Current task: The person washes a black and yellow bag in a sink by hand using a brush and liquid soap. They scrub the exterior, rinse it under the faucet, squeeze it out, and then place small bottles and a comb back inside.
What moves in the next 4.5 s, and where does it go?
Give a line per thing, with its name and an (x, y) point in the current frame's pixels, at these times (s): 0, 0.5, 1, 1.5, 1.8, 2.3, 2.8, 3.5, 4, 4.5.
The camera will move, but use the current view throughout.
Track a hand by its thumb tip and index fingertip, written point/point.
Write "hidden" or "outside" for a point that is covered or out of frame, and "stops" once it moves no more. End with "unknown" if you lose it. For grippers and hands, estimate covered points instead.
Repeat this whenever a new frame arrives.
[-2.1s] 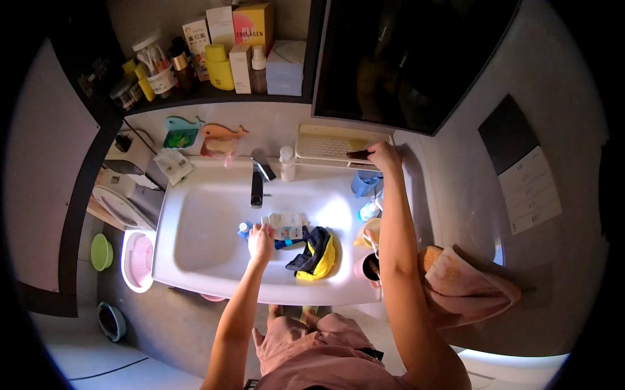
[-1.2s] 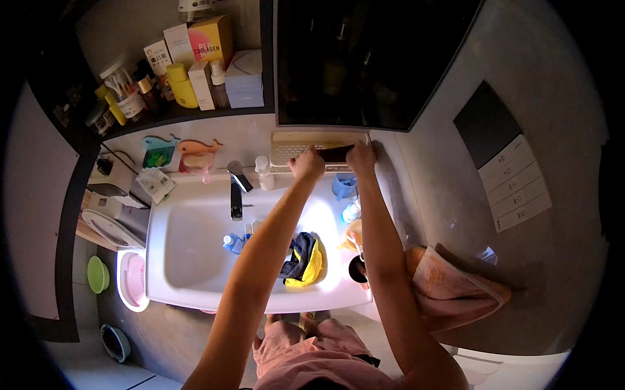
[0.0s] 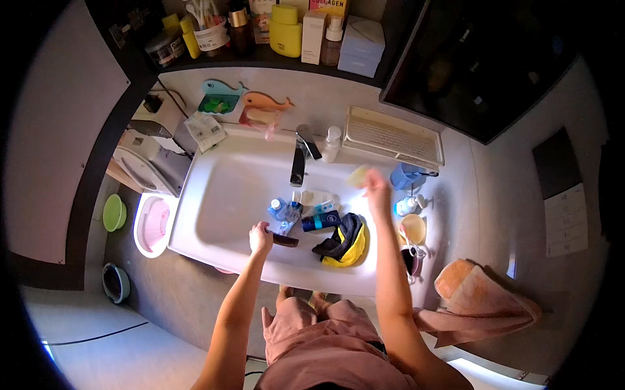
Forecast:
black and yellow cloth: (343, 242) (343, 242) (345, 239) (349, 209) (356, 211) (387, 219) (384, 229) (384, 233) (299, 244) (235, 254)
small pale yellow comb: (360, 176) (321, 210) stops
left hand: (269, 228)/(267, 223) (317, 243)/(314, 239) (342, 243)/(339, 235) (330, 197)/(352, 189) (331, 192)/(338, 185) (405, 145)/(404, 133) (401, 150)/(399, 142) (365, 133)/(364, 132) (185, 248)/(184, 247) (166, 313)/(146, 306)
right hand: (367, 174)/(365, 174) (323, 211)/(324, 209) (356, 236)/(361, 226) (360, 214)/(360, 192) (367, 207)/(369, 199) (372, 215)/(380, 203) (370, 227)/(375, 219) (373, 226)/(378, 219) (315, 222)/(318, 206) (260, 220)/(270, 200)

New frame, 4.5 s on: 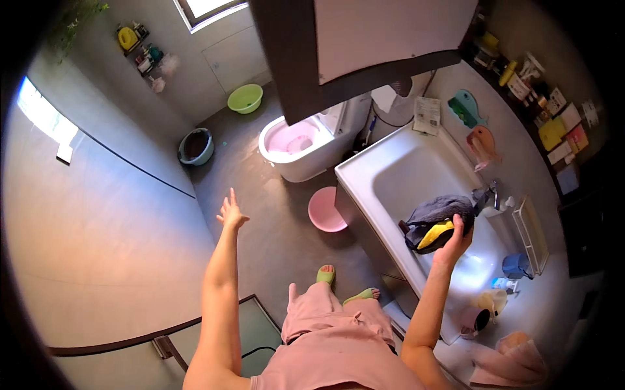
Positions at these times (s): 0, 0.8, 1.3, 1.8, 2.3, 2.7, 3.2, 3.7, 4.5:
black and yellow cloth: (437, 223) (439, 230) (486, 260) (521, 263) (509, 242) (492, 218) (489, 345) outside outside
left hand: (245, 212)/(231, 191) (364, 215)/(364, 173) (497, 246)/(494, 240) (476, 241)/(480, 235) (474, 226)/(477, 224) (475, 236)/(489, 202) (471, 351)/(509, 330) outside unknown
right hand: (457, 214)/(462, 206) (469, 232)/(463, 220) (483, 260)/(509, 250) (527, 259)/(538, 265) (522, 237)/(532, 244) (498, 216)/(510, 215) (493, 358)/(516, 353) unknown

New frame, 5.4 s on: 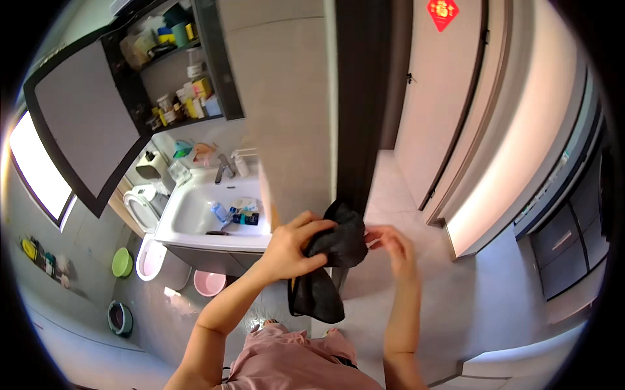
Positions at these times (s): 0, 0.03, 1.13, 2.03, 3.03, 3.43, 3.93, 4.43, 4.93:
black and yellow cloth: (330, 253) (321, 253) (256, 171) (278, 163) (270, 160) (279, 155) (291, 154) (302, 157) (251, 152)
left hand: (321, 252)/(332, 222) (309, 247)/(319, 219) (238, 193)/(239, 174) (244, 173)/(245, 156) (242, 179)/(246, 160) (234, 182)/(237, 168) (234, 179)/(237, 168) (228, 177)/(232, 167) (256, 147)/(255, 136)
right hand: (384, 232)/(370, 226) (368, 238)/(357, 231) (259, 164)/(277, 157) (266, 148)/(269, 146) (259, 151)/(257, 150) (265, 149)/(265, 148) (272, 150)/(271, 152) (288, 149)/(290, 146) (255, 158)/(265, 139)

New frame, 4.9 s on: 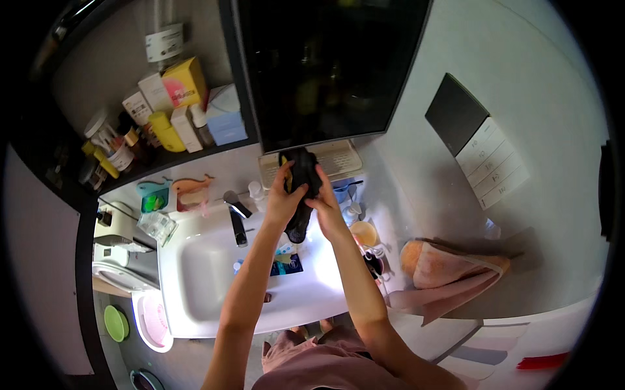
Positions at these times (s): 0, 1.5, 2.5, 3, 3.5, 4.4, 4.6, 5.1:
black and yellow cloth: (300, 187) (302, 180) (300, 186) (273, 182) (345, 174) (311, 178) (307, 182) (303, 200)
left hand: (309, 179)/(296, 157) (321, 171)/(329, 172) (307, 175)/(306, 176) (289, 186)/(288, 181) (304, 194)/(311, 176) (274, 226)/(281, 217) (266, 230)/(273, 221) (285, 228)/(285, 210)
right hand: (310, 197)/(319, 162) (361, 206)/(358, 197) (344, 212)/(336, 205) (340, 210)/(336, 200) (341, 150)/(354, 138) (289, 163)/(281, 153) (283, 173)/(275, 172) (304, 193)/(299, 178)

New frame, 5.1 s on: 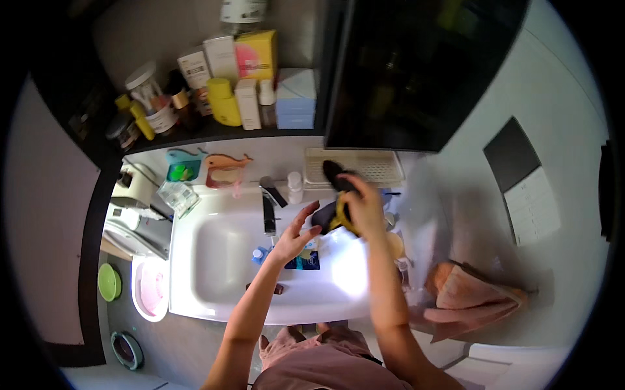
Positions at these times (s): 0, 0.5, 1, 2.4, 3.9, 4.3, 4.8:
black and yellow cloth: (339, 200) (368, 216) (357, 217) (294, 222) (375, 202) (317, 206) (299, 189)
left hand: (314, 224)/(316, 205) (358, 226)/(356, 206) (352, 223)/(352, 208) (290, 240)/(285, 221) (356, 220)/(363, 195) (308, 228)/(307, 206) (295, 206)/(287, 188)
right hand: (342, 192)/(338, 177) (385, 203)/(391, 192) (368, 191)/(375, 182) (299, 213)/(300, 194) (387, 188)/(399, 174) (325, 190)/(334, 173) (300, 158)/(302, 149)

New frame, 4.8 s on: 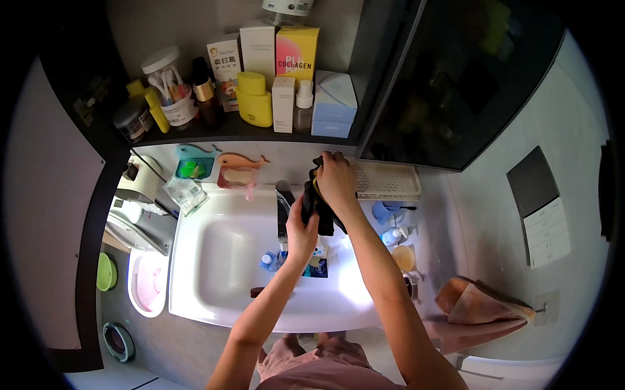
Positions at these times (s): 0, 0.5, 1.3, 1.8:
black and yellow cloth: (319, 197) (325, 200) (345, 250) (286, 248)
left hand: (313, 214)/(306, 195) (321, 219)/(314, 197) (274, 244)/(281, 240) (199, 210)/(207, 202)
right hand: (322, 165)/(325, 155) (323, 154)/(324, 153) (386, 227)/(376, 215) (370, 236)/(357, 225)

